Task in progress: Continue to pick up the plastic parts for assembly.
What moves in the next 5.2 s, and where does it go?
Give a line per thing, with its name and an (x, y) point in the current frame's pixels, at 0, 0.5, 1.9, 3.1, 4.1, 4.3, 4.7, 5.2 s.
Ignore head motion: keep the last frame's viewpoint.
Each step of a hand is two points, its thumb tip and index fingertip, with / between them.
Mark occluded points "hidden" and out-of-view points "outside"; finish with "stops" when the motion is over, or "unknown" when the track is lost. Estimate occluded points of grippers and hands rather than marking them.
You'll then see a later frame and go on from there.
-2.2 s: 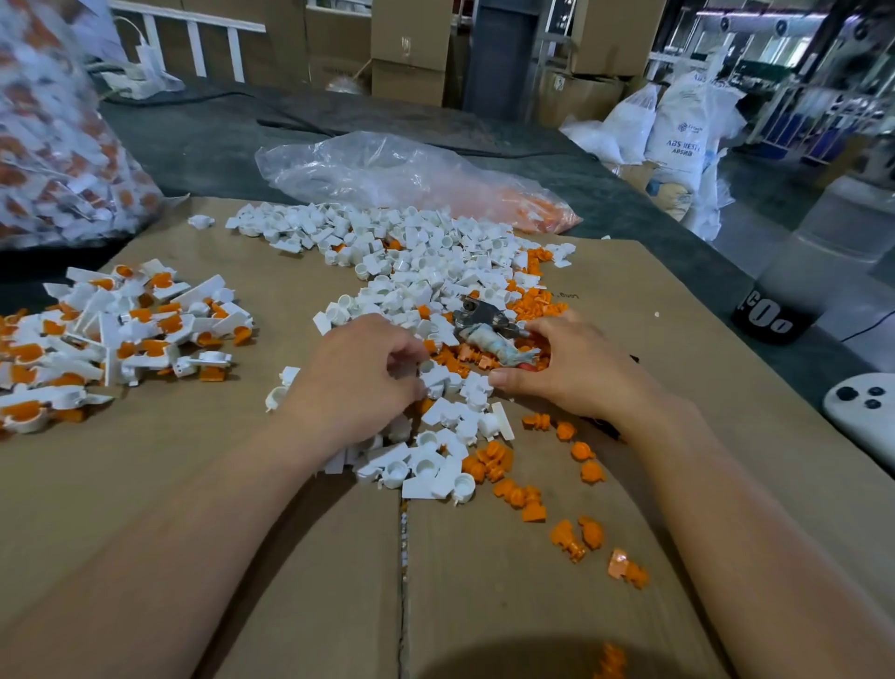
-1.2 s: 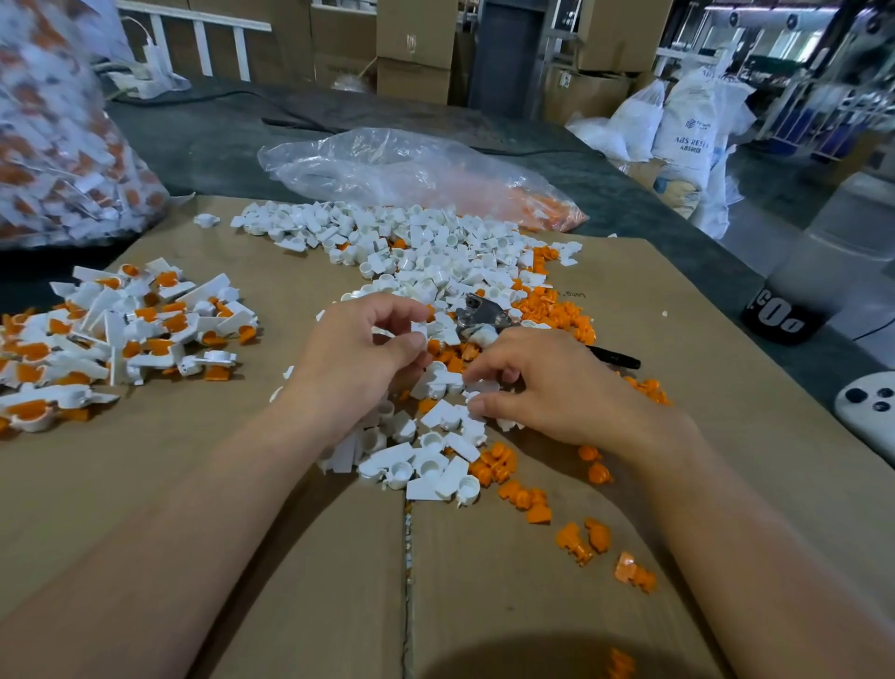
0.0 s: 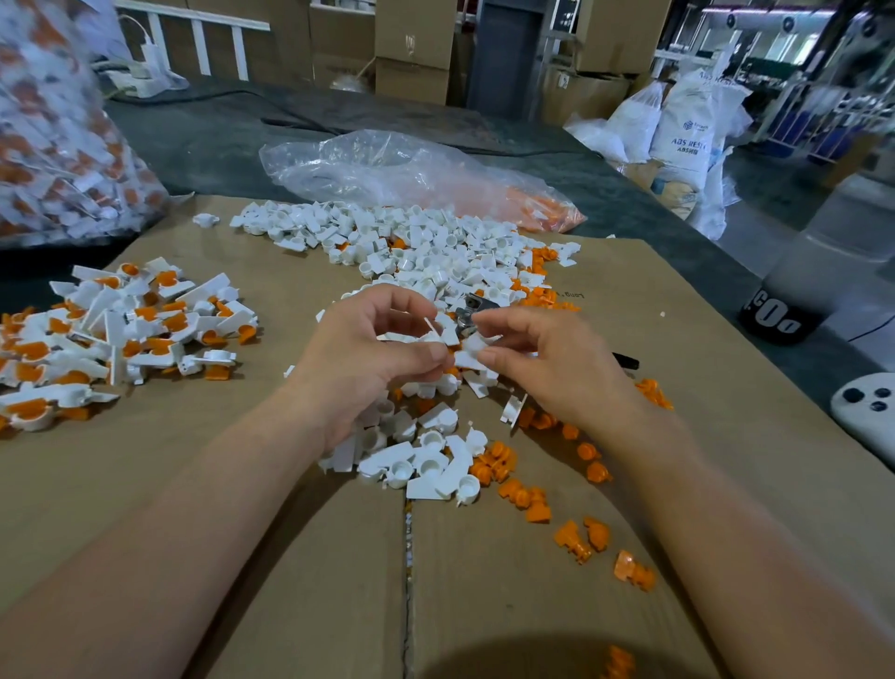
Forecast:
left hand: (445, 358)/(444, 318) (444, 363)/(453, 321) (452, 375)/(446, 334) (452, 373)/(443, 330) (450, 357)/(442, 325) (442, 346)/(442, 306) (454, 358)/(451, 312) (468, 366)/(461, 315)
right hand: (472, 346)/(461, 309) (510, 432)/(510, 411) (489, 348)/(470, 338) (450, 361)/(449, 347) (479, 327)/(461, 308) (481, 323)/(472, 312) (466, 336)/(462, 321) (462, 336)/(468, 329)

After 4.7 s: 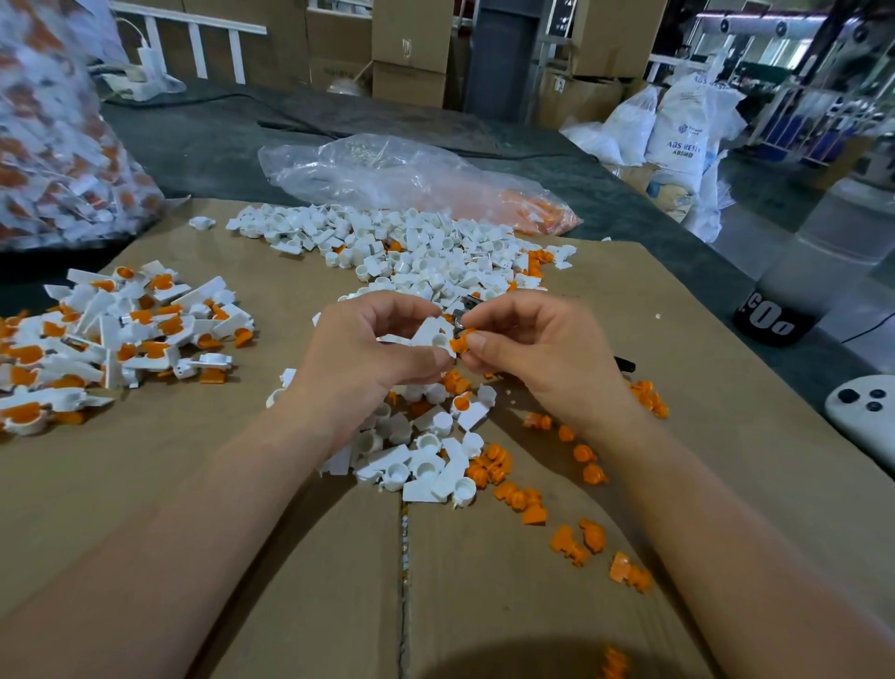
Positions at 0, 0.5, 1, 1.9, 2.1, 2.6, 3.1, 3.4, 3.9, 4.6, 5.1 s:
left hand: (451, 361)/(448, 315) (465, 368)/(458, 318) (459, 369)/(453, 319) (451, 354)/(449, 334) (452, 357)/(447, 338) (454, 358)/(449, 340) (451, 363)/(448, 353) (449, 365)/(449, 358) (442, 356)/(437, 350) stops
right hand: (463, 338)/(459, 324) (459, 339)/(464, 331) (462, 350)/(460, 332) (451, 364)/(452, 344) (448, 370)/(455, 351) (441, 374)/(442, 335) (439, 371)/(443, 343) (439, 369)/(443, 343) (441, 366)/(428, 329) (433, 360)/(426, 321) (439, 359)/(433, 314)

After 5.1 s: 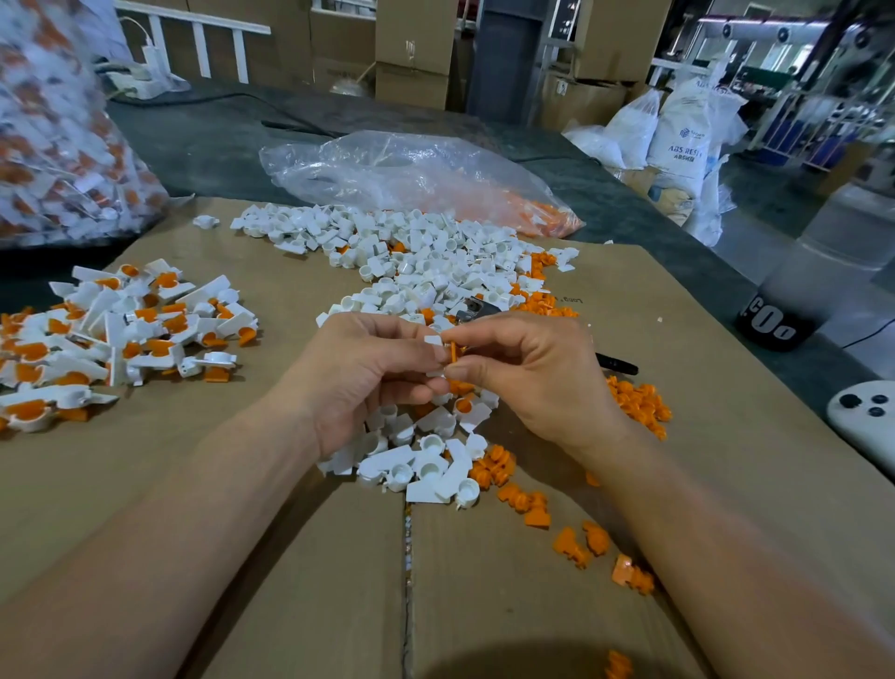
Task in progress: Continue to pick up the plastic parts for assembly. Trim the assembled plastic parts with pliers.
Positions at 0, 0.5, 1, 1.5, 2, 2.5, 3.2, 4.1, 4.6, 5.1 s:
pliers with taped red and black handles: (481, 309) (481, 309) (481, 309) (481, 309) (481, 309) (481, 309) (518, 356) (531, 296) (496, 319) (483, 336)
white plastic housing: (436, 346) (436, 341) (439, 346) (436, 340) (437, 347) (432, 332) (429, 328) (413, 321) (388, 291) (388, 290)
orange plastic cap: (452, 351) (452, 349) (452, 346) (452, 343) (452, 352) (439, 333) (436, 329) (423, 320) (399, 287) (401, 287)
left hand: (450, 366)/(444, 358) (454, 363)/(451, 358) (459, 365)/(449, 359) (450, 355)/(443, 353) (452, 367)/(446, 360) (441, 349)/(429, 340) (439, 343)/(431, 336) (424, 331)/(419, 326) (405, 291)/(391, 289) (405, 296)/(399, 289)
right hand: (443, 361)/(438, 315) (451, 356)/(436, 330) (448, 367)/(441, 337) (444, 361)/(435, 314) (447, 362)/(434, 316) (514, 307)/(516, 298) (513, 393)/(537, 335) (552, 335)/(538, 305) (511, 351)/(497, 296) (492, 371)/(473, 317)

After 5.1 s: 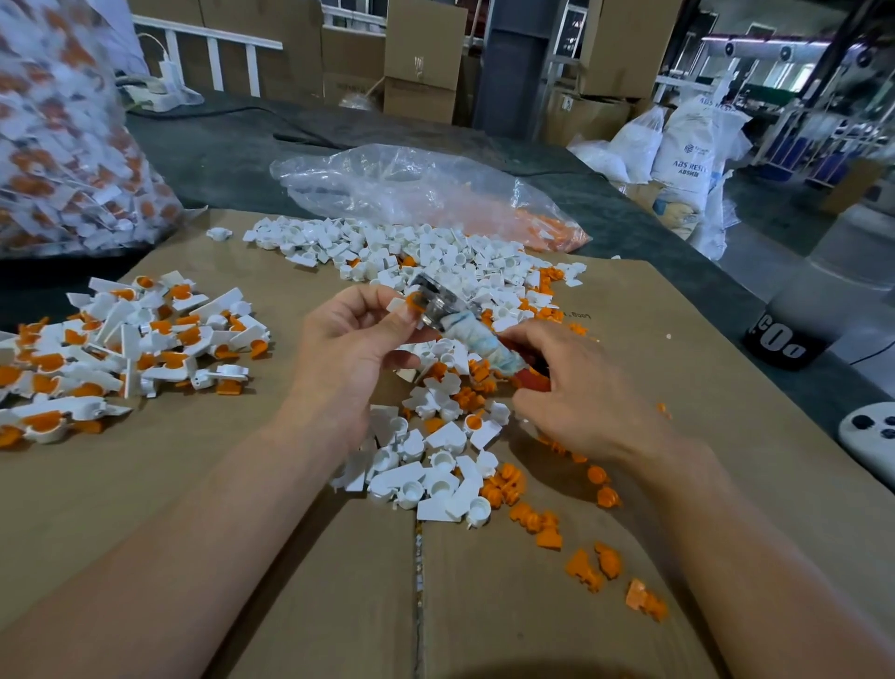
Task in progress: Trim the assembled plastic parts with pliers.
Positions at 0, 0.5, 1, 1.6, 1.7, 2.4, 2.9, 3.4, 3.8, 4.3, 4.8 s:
pliers with taped red and black handles: (496, 353) (498, 353) (508, 358) (523, 360) (524, 354) (507, 359) (506, 358) (486, 365) (482, 363) (500, 354) (520, 362)
white plastic housing: (403, 305) (405, 309) (414, 321) (417, 328) (417, 327) (412, 322) (412, 320) (395, 323) (397, 317) (393, 307) (357, 295)
orange plastic cap: (415, 302) (418, 307) (426, 320) (427, 321) (427, 320) (424, 317) (423, 319) (405, 317) (407, 313) (398, 299) (358, 287)
left hand: (419, 311)/(413, 304) (421, 315)/(416, 308) (429, 327)/(424, 325) (426, 330)/(426, 332) (426, 330)/(426, 330) (425, 327)/(422, 330) (427, 325)/(421, 325) (407, 331)/(407, 324) (409, 325)/(406, 320) (399, 309)/(399, 313) (367, 299)/(369, 298)
right hand: (503, 386)/(485, 332) (507, 388)/(490, 345) (511, 400)/(490, 356) (532, 413)/(505, 363) (546, 410)/(510, 359) (529, 410)/(486, 353) (505, 401)/(496, 372) (491, 387)/(483, 382) (486, 388)/(481, 376) (497, 377)/(497, 330) (502, 392)/(533, 338)

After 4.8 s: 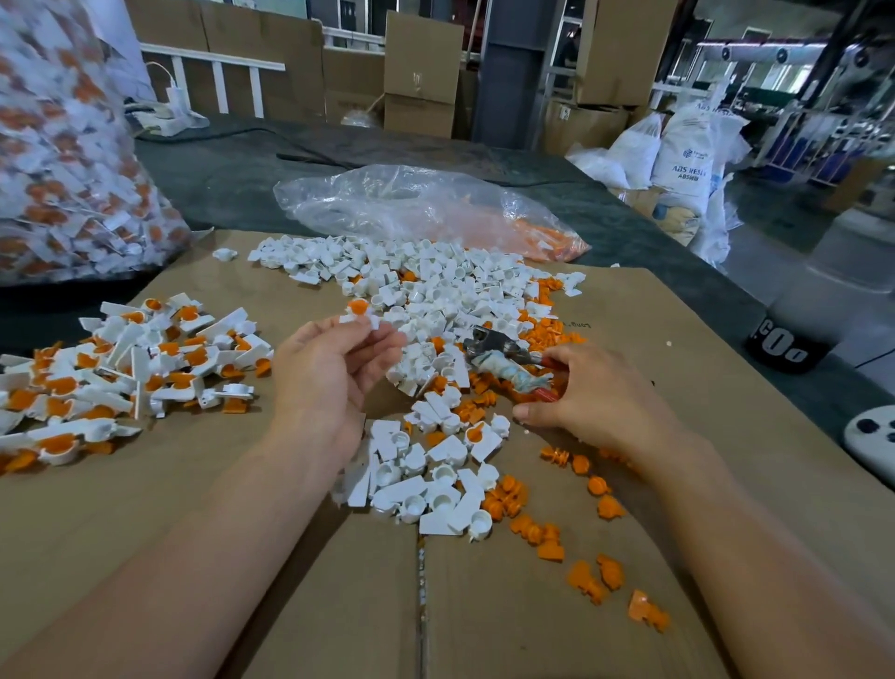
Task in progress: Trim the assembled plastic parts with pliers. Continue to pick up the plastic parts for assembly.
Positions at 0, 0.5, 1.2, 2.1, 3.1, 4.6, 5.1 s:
pliers with taped red and black handles: (520, 374) (492, 345) stops
white plastic housing: (358, 314) (230, 322) hidden hidden hidden hidden hidden
white plastic housing: hidden hidden (416, 390) (427, 393) (441, 370) (462, 377) (461, 376)
orange plastic cap: hidden hidden hidden hidden (502, 360) (478, 387) (474, 367)
left hand: (368, 317)/(369, 316) (212, 322)/(231, 317) (434, 382)/(445, 368) (448, 359)/(442, 371) (454, 383)/(444, 353) (463, 390)/(473, 359) (456, 370)/(473, 351)
right hand: (502, 404)/(532, 350) (501, 407)/(533, 347) (494, 411)/(531, 355) (512, 359)/(516, 336) (490, 360)/(479, 345) (481, 377)/(470, 371) (482, 369)/(472, 358)

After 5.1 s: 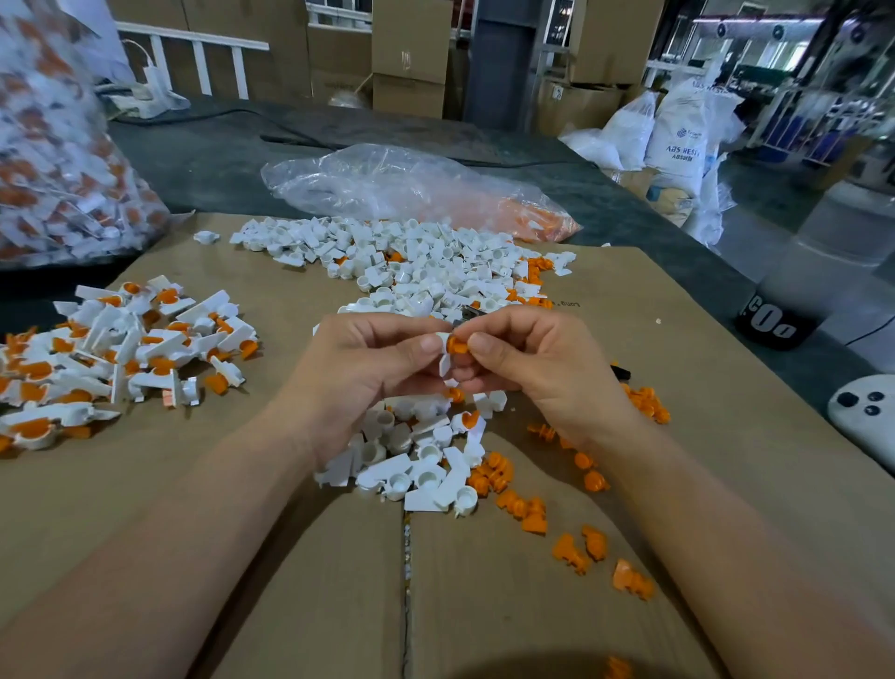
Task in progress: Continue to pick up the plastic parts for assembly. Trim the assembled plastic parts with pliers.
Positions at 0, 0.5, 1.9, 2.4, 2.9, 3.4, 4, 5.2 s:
pliers with taped red and black handles: (471, 314) (471, 314) (471, 314) (471, 314) (471, 314) (471, 314) (507, 364) (488, 320)
white plastic housing: (445, 354) (455, 366) (437, 362) (437, 351) (431, 354) (428, 349) (428, 346) (382, 299)
orange plastic cap: (457, 344) (463, 358) (453, 359) (451, 360) (449, 367) (438, 352) (436, 346) (391, 293)
left hand: (438, 348)/(457, 329) (449, 350)/(464, 366) (435, 322)/(444, 347) (448, 366)/(441, 361) (444, 373)/(440, 368) (436, 362)/(428, 357) (434, 354)/(426, 349) (393, 300)/(386, 300)
right hand: (466, 347)/(455, 336) (457, 352)/(459, 357) (447, 367)/(434, 330) (441, 383)/(437, 327) (439, 384)/(427, 330) (540, 329)/(547, 309) (507, 409)/(528, 336) (506, 352)/(490, 290)

